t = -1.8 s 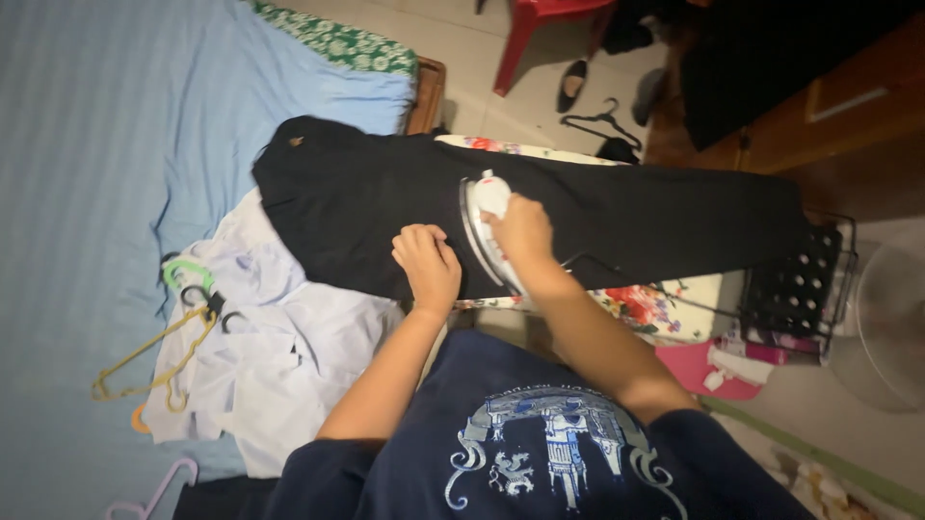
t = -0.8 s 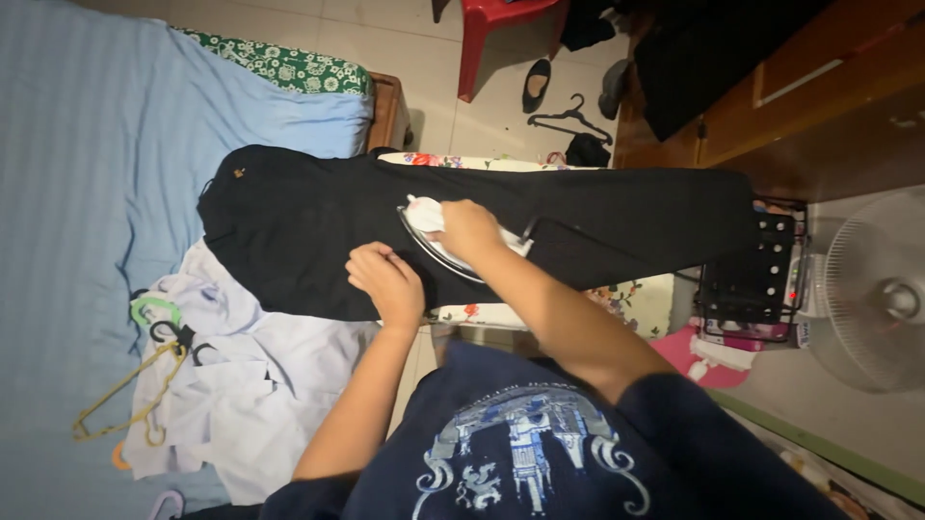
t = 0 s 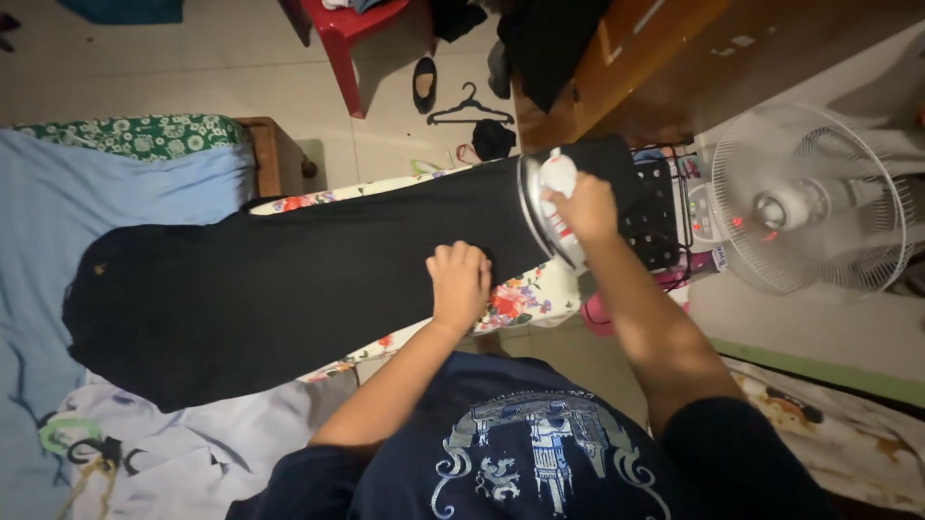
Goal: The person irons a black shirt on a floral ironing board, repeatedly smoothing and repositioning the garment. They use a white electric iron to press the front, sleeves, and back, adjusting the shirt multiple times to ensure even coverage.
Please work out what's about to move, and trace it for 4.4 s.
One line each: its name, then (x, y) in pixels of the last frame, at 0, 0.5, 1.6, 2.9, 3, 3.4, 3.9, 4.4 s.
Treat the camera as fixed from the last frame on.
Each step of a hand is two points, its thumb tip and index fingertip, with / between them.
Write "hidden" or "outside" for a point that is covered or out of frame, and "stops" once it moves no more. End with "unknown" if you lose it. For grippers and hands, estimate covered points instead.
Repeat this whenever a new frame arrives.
white electric iron: (556, 209) (507, 246) (481, 251) (492, 269) (498, 268) (444, 284) (467, 264) (427, 277)
black garment: (347, 277) (362, 271) (362, 272) (337, 282) (329, 283) (323, 274) (319, 285) (334, 278)
left hand: (483, 263)/(479, 263) (457, 301)/(454, 298) (443, 258)/(443, 246) (324, 297)/(284, 288) (316, 302)/(281, 296) (223, 305)/(221, 306) (311, 279)/(307, 275) (302, 312)/(298, 302)
right hand: (541, 196)/(571, 189) (495, 242)/(519, 230) (460, 251)/(482, 235) (480, 282)/(480, 260) (489, 278)/(489, 262) (432, 295)/(433, 272) (454, 255)/(480, 252) (413, 277)/(427, 272)

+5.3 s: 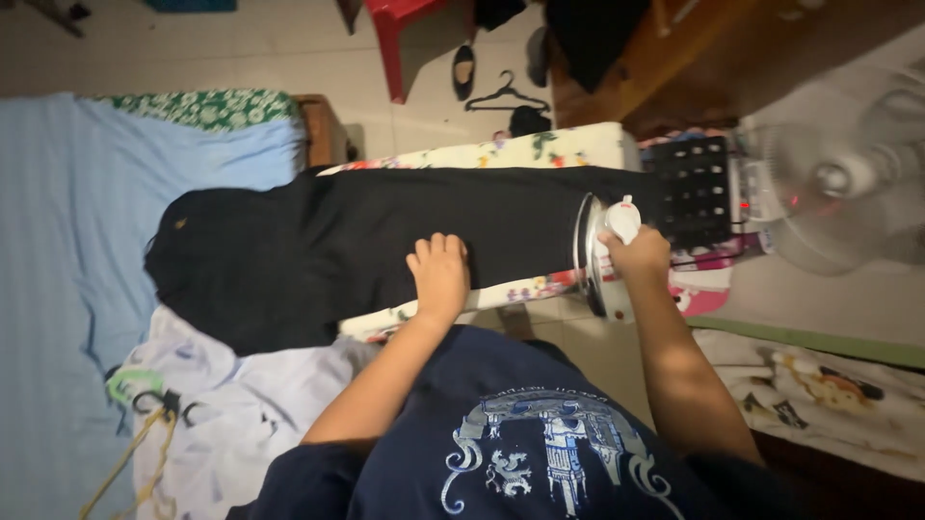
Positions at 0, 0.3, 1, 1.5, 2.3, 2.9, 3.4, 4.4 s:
white electric iron: (610, 254) (707, 260) (693, 199) (676, 220) stops
black garment: (387, 246) (387, 246) (387, 246) (363, 247) (353, 273) (385, 469) outside (502, 444)
left hand: (455, 261)/(459, 252) (573, 249)/(569, 245) (543, 281)/(535, 257) (349, 288)/(311, 279) (225, 305)/(202, 308) outside outside (395, 464)/(420, 422)
right hand: (600, 238)/(633, 239) (699, 237)/(724, 238) (680, 174)/(712, 171) (440, 310)/(425, 272) (440, 340)/(441, 330) (468, 477)/(420, 485) outside (598, 411)/(579, 403)

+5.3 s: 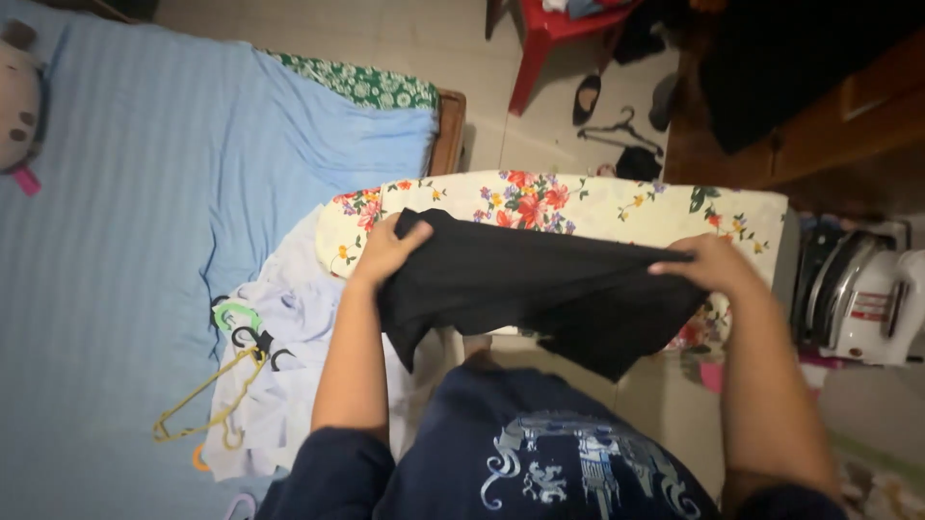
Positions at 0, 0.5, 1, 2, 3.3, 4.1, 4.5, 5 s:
white electric iron: (864, 298) (864, 298) (864, 298) (864, 298) (875, 321) (631, 280) (727, 275) (664, 253)
black garment: (532, 286) (497, 270) (542, 239) (544, 260) (526, 243) stops
left hand: (412, 218)/(408, 219) (335, 160)/(328, 176) (546, 233)/(533, 195) (540, 228)/(530, 194) (567, 254)/(551, 218) (520, 248)/(523, 229) (537, 252)/(536, 235) (526, 244)/(524, 229)
right hand: (652, 278)/(658, 263) (685, 349)/(681, 331) (656, 311)/(691, 259) (748, 306)/(755, 259) (883, 288)/(879, 313) (621, 263)/(638, 273) (735, 256)/(757, 281) (630, 261)/(661, 245)

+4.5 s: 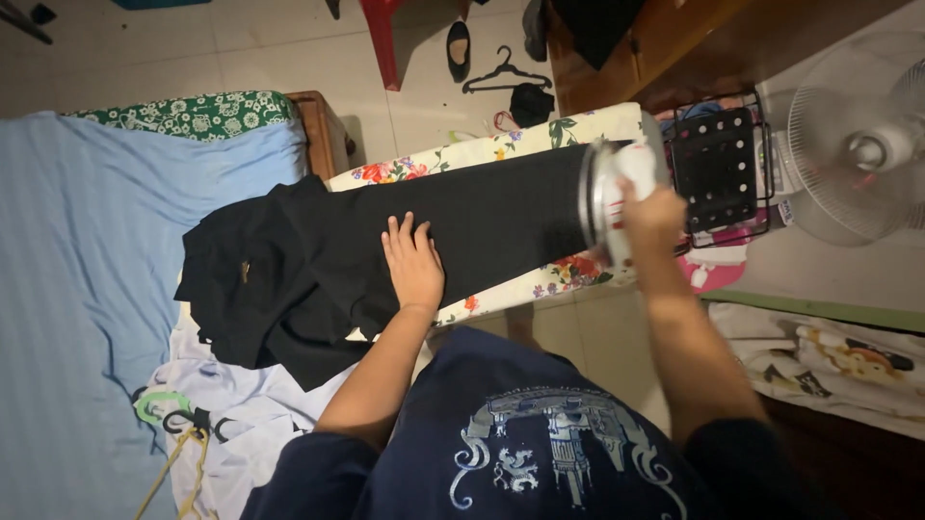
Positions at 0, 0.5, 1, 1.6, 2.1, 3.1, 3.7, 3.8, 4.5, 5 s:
white electric iron: (616, 202) (544, 205) (565, 212) (550, 227) (559, 207) (579, 186) (518, 196) (489, 195) (595, 193) (496, 235)
left hand: (431, 241)/(425, 224) (415, 237)/(409, 223) (415, 241)/(413, 231) (383, 251)/(377, 230) (393, 258)/(387, 228) (384, 254)/(376, 231) (382, 245)/(373, 228) (379, 246)/(369, 227) (384, 255)/(376, 227) (372, 247)/(366, 230)
right hand: (619, 181)/(646, 198) (517, 222)/(545, 195) (557, 186)/(564, 202) (537, 208)/(541, 213) (571, 171)/(575, 195) (585, 149)/(590, 166) (512, 155)/(518, 180) (480, 156)/(489, 182) (601, 155)/(607, 175) (483, 204)/(492, 225)

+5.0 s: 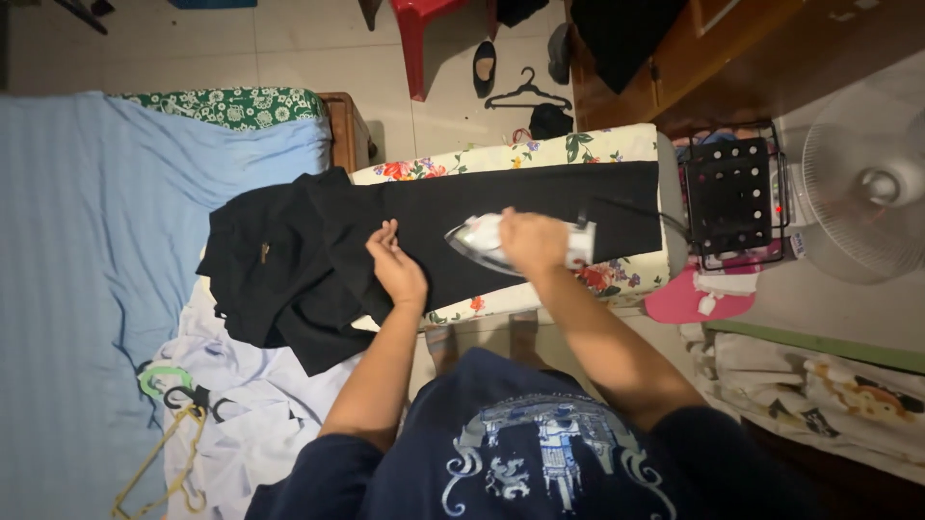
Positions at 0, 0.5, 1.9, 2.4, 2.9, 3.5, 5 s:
white electric iron: (516, 243) (633, 231) (510, 221) (433, 241) (419, 249) (420, 262) (628, 224)
left hand: (393, 246)/(388, 229) (406, 255)/(403, 230) (345, 233)/(349, 244) (344, 236)/(350, 250) (350, 238)/(354, 254) (358, 243)/(357, 257) (529, 240)/(536, 228)
right hand: (506, 211)/(513, 233) (655, 193)/(654, 215) (505, 183)/(513, 207) (411, 203)/(430, 229) (400, 219)/(426, 228) (402, 241)/(430, 247) (644, 185)/(657, 203)

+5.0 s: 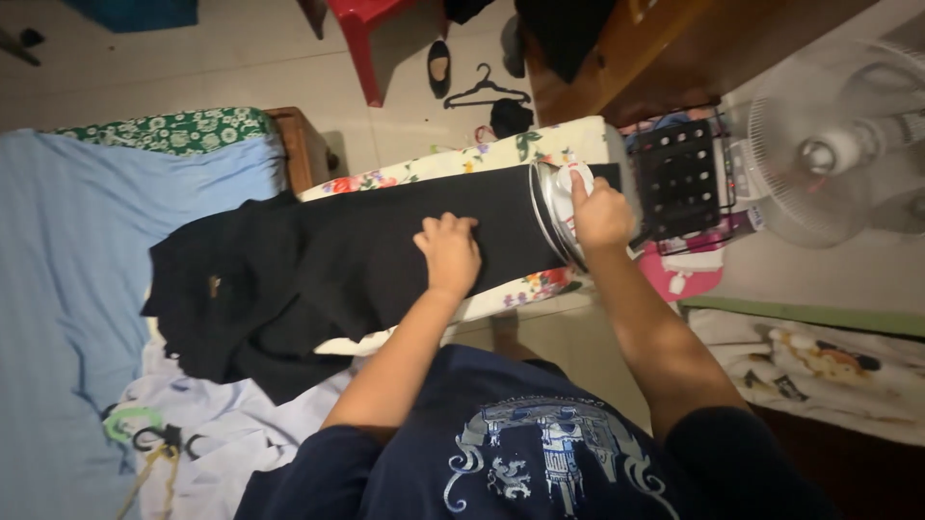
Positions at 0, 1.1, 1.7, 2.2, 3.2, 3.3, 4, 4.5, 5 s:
white electric iron: (567, 214) (375, 248) (421, 234) (572, 199) (572, 222) (580, 221) (681, 184) stops
black garment: (373, 260) (390, 245) (403, 247) (395, 248) (380, 262) (380, 262) (380, 262) (380, 262) (345, 274)
left hand: (468, 239)/(474, 227) (329, 279)/(306, 272) (337, 280)/(320, 275) (331, 282)/(313, 279) (470, 240)/(474, 223) (495, 244)/(500, 224) (544, 235)/(546, 217) (505, 246)/(503, 225) (382, 241)/(370, 198)
right hand: (575, 175)/(593, 191) (322, 220)/(364, 228) (385, 207)/(421, 215) (560, 159)/(585, 168) (580, 185)/(602, 206) (593, 186)/(613, 203) (710, 123)/(715, 153) (586, 183)/(605, 158) (518, 231)/(522, 212)

